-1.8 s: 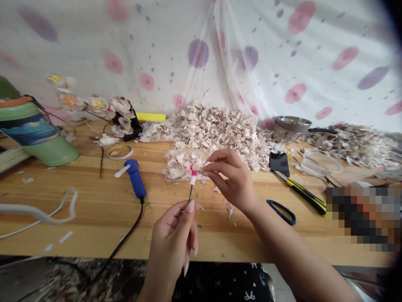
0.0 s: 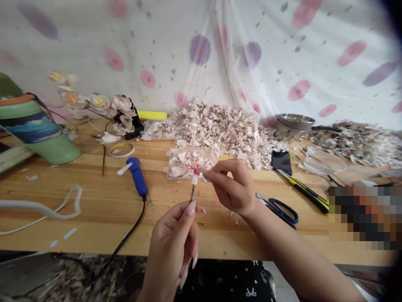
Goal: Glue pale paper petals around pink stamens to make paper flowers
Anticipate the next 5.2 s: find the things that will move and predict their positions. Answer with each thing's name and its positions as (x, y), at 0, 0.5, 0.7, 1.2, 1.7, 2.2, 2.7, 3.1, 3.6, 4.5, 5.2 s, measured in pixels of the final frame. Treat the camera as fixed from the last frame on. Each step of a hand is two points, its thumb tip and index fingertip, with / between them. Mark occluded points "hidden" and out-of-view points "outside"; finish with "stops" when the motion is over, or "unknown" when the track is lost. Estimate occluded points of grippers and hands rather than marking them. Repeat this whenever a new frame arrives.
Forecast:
paper flower with pink stamens on a wire stem: (195, 179) (195, 180) (195, 179) (194, 179) (197, 180) (197, 181) (202, 183) (203, 185) (198, 184) (203, 183) (202, 202)
left hand: (196, 200)/(201, 212) (201, 205)/(204, 214) (200, 204)/(204, 213) (198, 204)/(203, 212) (198, 207)/(204, 217) (199, 209)/(209, 217) (200, 211)/(211, 219) (205, 216)/(213, 226) (201, 213)/(207, 220) (209, 209)/(215, 207) (200, 211)/(207, 223)
right hand: (215, 175)/(201, 172) (215, 176)/(202, 174) (216, 175)/(202, 175) (215, 178)/(202, 175) (215, 177)/(203, 175) (210, 183)/(197, 177) (222, 187)/(205, 177) (220, 194)/(204, 179) (231, 177)/(218, 175) (214, 191)/(204, 185) (230, 161)/(230, 174)

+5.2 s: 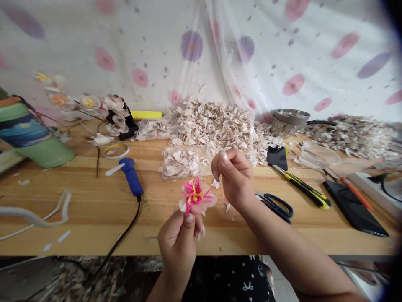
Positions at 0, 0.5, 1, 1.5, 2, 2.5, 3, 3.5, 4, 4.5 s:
paper flower with pink stamens on a wire stem: (195, 200) (196, 213) (208, 216) (208, 220) (204, 225) (201, 221) (211, 235) (218, 240) (190, 197) (183, 202)
left hand: (191, 209)/(200, 220) (196, 205)/(192, 216) unknown
right hand: (220, 158)/(221, 170) (203, 224)/(184, 214) (212, 227)/(206, 220) (207, 234)/(205, 223) (211, 239)/(198, 229) (211, 242)/(192, 222) (226, 257)/(190, 229) (235, 252)/(181, 226) (213, 157)/(211, 167) (198, 163)/(197, 173)

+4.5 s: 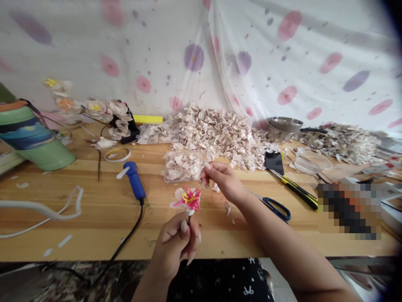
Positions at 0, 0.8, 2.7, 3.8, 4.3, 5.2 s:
paper flower with pink stamens on a wire stem: (188, 204) (192, 211) (191, 213) (182, 196) (166, 186) (145, 201)
left hand: (189, 222)/(197, 238) (189, 214)/(194, 228) (189, 211)/(193, 224) (186, 207)/(191, 222) (167, 210)/(176, 224) (132, 243)/(153, 252)
right hand: (203, 167)/(201, 177) (228, 224)/(209, 217) (227, 234)/(206, 217) (233, 191)/(245, 167) (171, 195)/(170, 192) (133, 181)/(135, 185)

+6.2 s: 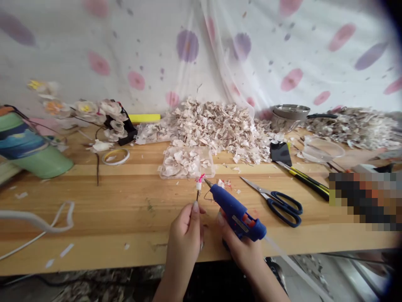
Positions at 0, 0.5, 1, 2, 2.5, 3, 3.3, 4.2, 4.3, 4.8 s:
paper flower with pink stamens on a wire stem: (199, 185) (201, 186) (201, 187) (169, 185) (100, 193) (143, 156) (182, 140) (187, 152) stops
blue hot glue gun: (236, 213) (233, 210) (232, 211) (211, 207) (133, 164) (137, 172) stops
left hand: (199, 202)/(203, 213) (201, 203)/(204, 215) (200, 204)/(204, 216) (170, 210)/(181, 219) (119, 233)/(144, 234) (146, 192)/(167, 200) (182, 159)/(188, 167) unknown
right hand: (220, 216)/(220, 219) (217, 213)/(221, 220) (217, 213)/(223, 224) (203, 213)/(203, 211) (121, 177)/(129, 177) (158, 185)/(157, 177) (212, 158)/(209, 161) (202, 155)/(196, 154) (203, 157)/(196, 153) (213, 161)/(207, 162)

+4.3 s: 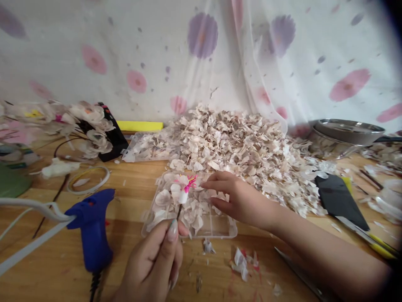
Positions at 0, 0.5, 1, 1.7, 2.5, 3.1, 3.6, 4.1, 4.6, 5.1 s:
paper flower with pink stamens on a wire stem: (183, 196) (186, 200) (190, 202) (191, 202) (192, 202) (193, 203) (195, 203) (195, 202) (202, 207) (204, 210)
left hand: (177, 224)/(184, 238) (179, 230)/(187, 244) (181, 231)/(188, 245) (181, 232)/(188, 247) (183, 231)/(188, 247) (185, 233)/(190, 248) (184, 235)/(191, 250) (186, 234)/(190, 251) (188, 232)/(194, 250) (192, 235)/(198, 254)
right hand: (211, 199)/(199, 191) (227, 206)/(217, 205) (225, 195)/(222, 202) (225, 214)/(218, 212) (230, 202)/(224, 205) (226, 213)/(227, 213) (230, 208)/(232, 214) (230, 204)/(233, 214) (232, 213)/(225, 220) (220, 205)/(216, 212)

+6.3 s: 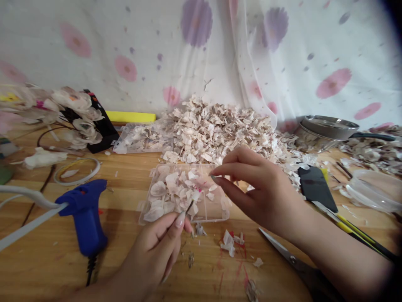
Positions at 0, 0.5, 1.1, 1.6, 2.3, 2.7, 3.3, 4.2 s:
paper flower with pink stamens on a wire stem: (196, 195) (190, 192) (191, 193) (192, 194) (190, 193) (191, 195) (189, 194) (184, 194)
pale paper petal: (204, 180) (195, 180) (196, 180) (196, 181) (193, 178) (192, 178) (190, 178) (186, 178)
left hand: (184, 215)/(189, 234) (184, 211)/(185, 231) (183, 214)/(185, 232) (183, 216)/(186, 235) (178, 215)/(184, 237) (179, 221)/(186, 239) unknown
right hand: (219, 182)/(210, 182) (210, 199)/(200, 201) (211, 198)/(204, 206) (210, 199)/(196, 190) (210, 201)/(199, 196) (210, 202)/(196, 191) (220, 217)/(201, 207) (217, 225)/(216, 243)

